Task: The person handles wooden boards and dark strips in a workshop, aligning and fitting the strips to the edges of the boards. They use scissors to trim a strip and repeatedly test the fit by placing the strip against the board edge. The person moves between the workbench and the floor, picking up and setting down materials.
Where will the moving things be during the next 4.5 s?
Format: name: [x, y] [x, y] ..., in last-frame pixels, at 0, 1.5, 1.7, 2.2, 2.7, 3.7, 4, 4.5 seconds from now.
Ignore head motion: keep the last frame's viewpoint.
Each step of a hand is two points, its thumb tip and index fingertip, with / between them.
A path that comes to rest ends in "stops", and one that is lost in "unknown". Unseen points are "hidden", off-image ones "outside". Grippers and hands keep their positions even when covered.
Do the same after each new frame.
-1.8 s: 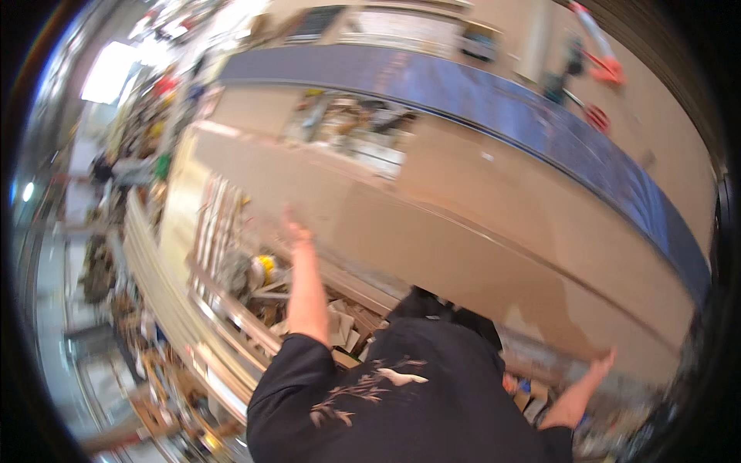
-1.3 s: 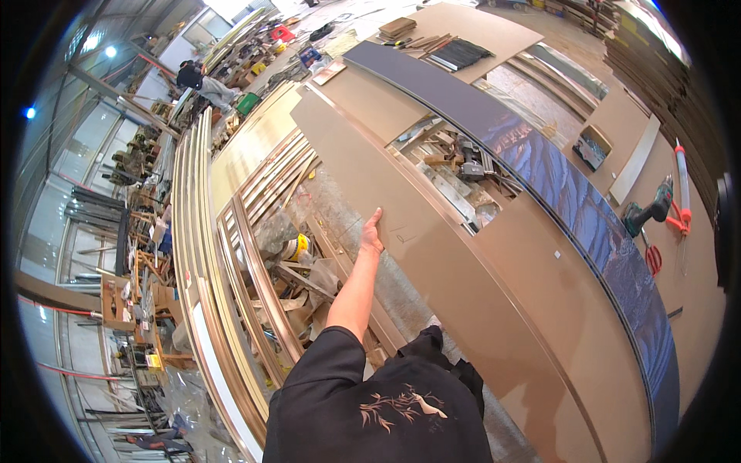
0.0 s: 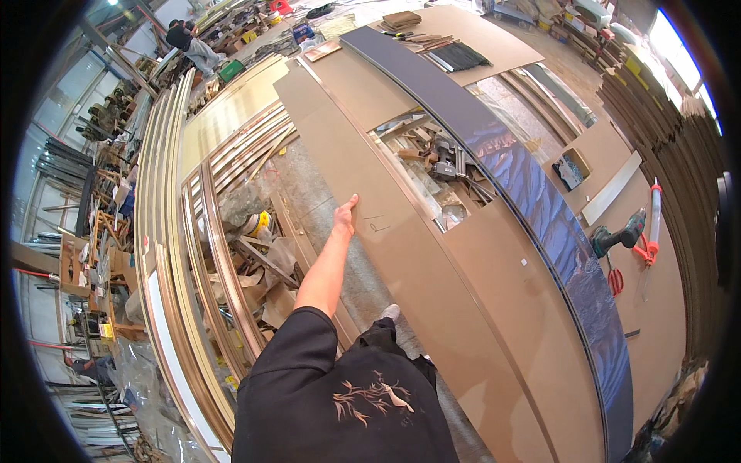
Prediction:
long brown board with dark glossy face: [408, 252] [455, 253] [456, 273] [459, 263] [423, 206] [325, 79] [307, 66] [299, 52]
left hand: [355, 195]/[358, 197] [402, 143]/[379, 138] [391, 140]/[369, 138] [398, 140]/[374, 138] [386, 116]/[365, 114] [315, 62]/[303, 65] [292, 54]/[297, 57] [305, 49]/[310, 54]
right hand: [544, 406]/[536, 406] [570, 453]/[559, 461] [611, 442]/[604, 446] [577, 359]/[576, 354] [555, 333]/[544, 343] [337, 106]/[348, 96] [319, 87]/[332, 78] [312, 61]/[326, 58]

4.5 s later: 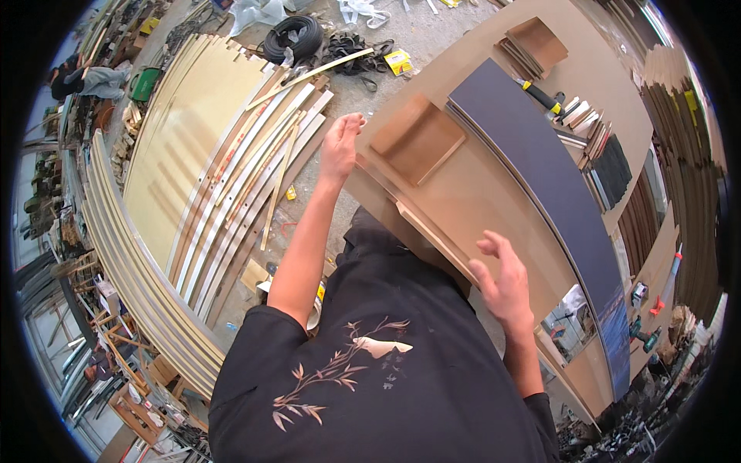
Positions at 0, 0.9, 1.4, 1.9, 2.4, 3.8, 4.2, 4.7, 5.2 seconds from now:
long brown board with dark glossy face: [535, 353] [535, 353] [535, 353] [535, 353] [535, 353] [513, 330] [506, 314] [527, 318] [483, 305]
small copper-faced panel with lip: [418, 140] [428, 146] [409, 131] [383, 160] [380, 181] [376, 197] [365, 198] [375, 210] [399, 226]
left hand: [354, 117]/[361, 117] [424, 112]/[410, 113] [397, 91]/[390, 95] [360, 135]/[359, 129] [357, 155]/[360, 148] [354, 176]/[356, 161] [347, 185]/[358, 167] [370, 198]/[349, 171] [384, 202]/[361, 183]
right hand: [471, 260]/[486, 233] [455, 149]/[457, 162] [447, 143]/[446, 158] [413, 190]/[423, 195] [414, 205]/[423, 206] [419, 241]/[427, 228] [419, 256]/[424, 245] [428, 228]/[435, 225] [429, 224]/[444, 231]

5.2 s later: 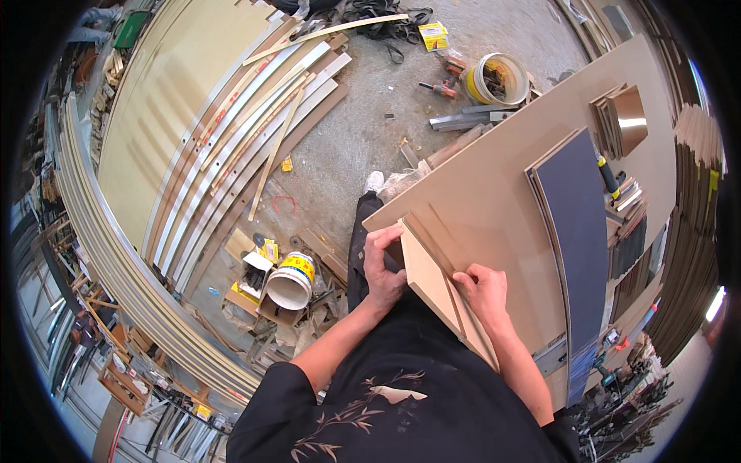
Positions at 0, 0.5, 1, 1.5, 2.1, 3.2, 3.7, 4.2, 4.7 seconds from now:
long brown board with dark glossy face: [484, 347] [485, 344] [483, 347] [524, 376] [532, 389] [477, 329] stops
yellow and black utility knife: [608, 177] [608, 177] [608, 177] [608, 177] [594, 159] [616, 212] stops
left hand: [423, 265]/[398, 230] [427, 270]/[401, 233] [425, 263]/[401, 235] [395, 249]/[390, 229] [360, 254]/[368, 219] [316, 238]/[326, 212] [317, 233]/[327, 209] [321, 227]/[332, 204] [318, 224]/[329, 204]
right hand: [456, 275]/[469, 283] [456, 276]/[469, 285] [455, 275]/[468, 284] [495, 247]/[503, 254] [600, 178]/[610, 168] [584, 150]/[582, 138] [580, 142]/[584, 140] [596, 145]/[599, 144] [581, 145]/[585, 144]

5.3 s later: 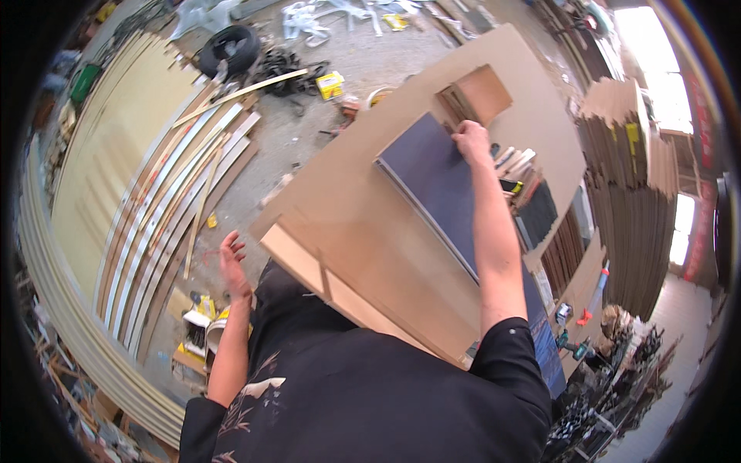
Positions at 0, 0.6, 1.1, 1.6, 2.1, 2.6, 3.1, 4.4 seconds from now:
small metal blade: [449, 128] [302, 208] [299, 205] [296, 210] [299, 218] [337, 250] [318, 185] [302, 192]
left hand: [222, 246]/[234, 232] [246, 209]/[255, 204] [266, 215]/[264, 204] [270, 215]/[268, 205] [272, 215]/[268, 204] [272, 214]/[269, 203] [276, 217]/[272, 206] [292, 217]/[286, 207]
right hand: [455, 137]/[459, 134] [313, 205]/[313, 204] [306, 202]/[306, 200] [306, 207]/[306, 204] [311, 219]/[311, 216] [349, 249]/[350, 247] [324, 179]/[325, 180] [308, 182]/[314, 176]

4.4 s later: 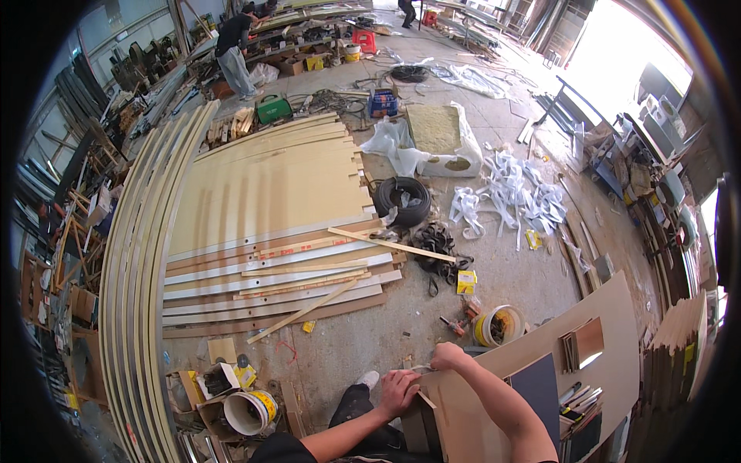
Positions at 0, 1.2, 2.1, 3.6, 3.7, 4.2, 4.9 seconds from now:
small copper-faced panel with lip: [421, 417] [414, 413] [414, 419] [409, 419] [407, 418] [407, 424] [389, 404]
small metal blade: [424, 367] [449, 366] [431, 383] hidden hidden hidden [542, 334]
left hand: [419, 385]/[418, 376] [409, 381]/[405, 369] [410, 378]/[406, 369] [406, 374]/[403, 367] [405, 375]/[403, 368] [405, 379]/[401, 371] [392, 368]/[389, 362]
right hand: [435, 363]/[439, 360] [451, 365]/[450, 363] [437, 390]/[434, 381] [451, 440]/[448, 436] [447, 440]/[446, 436] [430, 378]/[428, 370] [541, 336]/[542, 334]

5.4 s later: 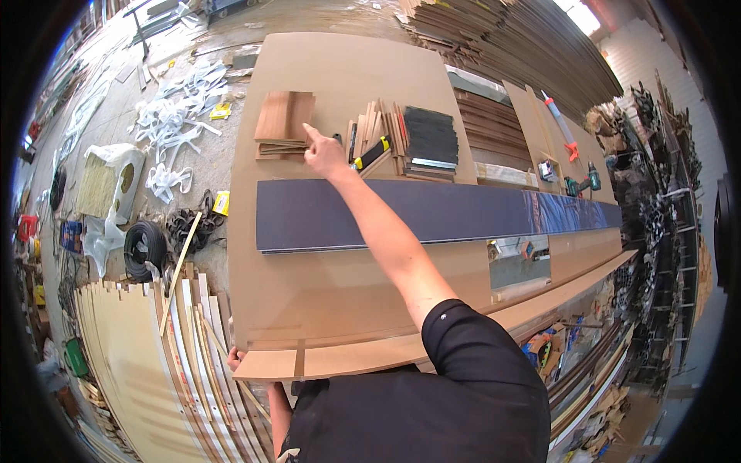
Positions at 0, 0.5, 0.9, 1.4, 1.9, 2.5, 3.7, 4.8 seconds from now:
small copper-faced panel with lip: [266, 365] [258, 370] [256, 368] [258, 365] [257, 363] [258, 365] [261, 362] [192, 327]
small metal blade: [341, 171] [407, 166] [392, 162] [411, 165] [401, 164] [355, 167] [339, 162] hidden
left hand: [239, 353]/[236, 347] [232, 355]/[233, 352] [232, 353]/[233, 350] [235, 351]/[236, 348] [235, 349]/[237, 347] [235, 352]/[235, 347] [236, 349]/[237, 345] [212, 342]/[216, 336]
right hand: [312, 151]/[306, 127] [410, 156]/[411, 158] [395, 162]/[396, 162] [419, 177]/[419, 168] [407, 171]/[403, 161] [366, 174]/[361, 169] [347, 167]/[350, 161] [221, 337]/[204, 321]

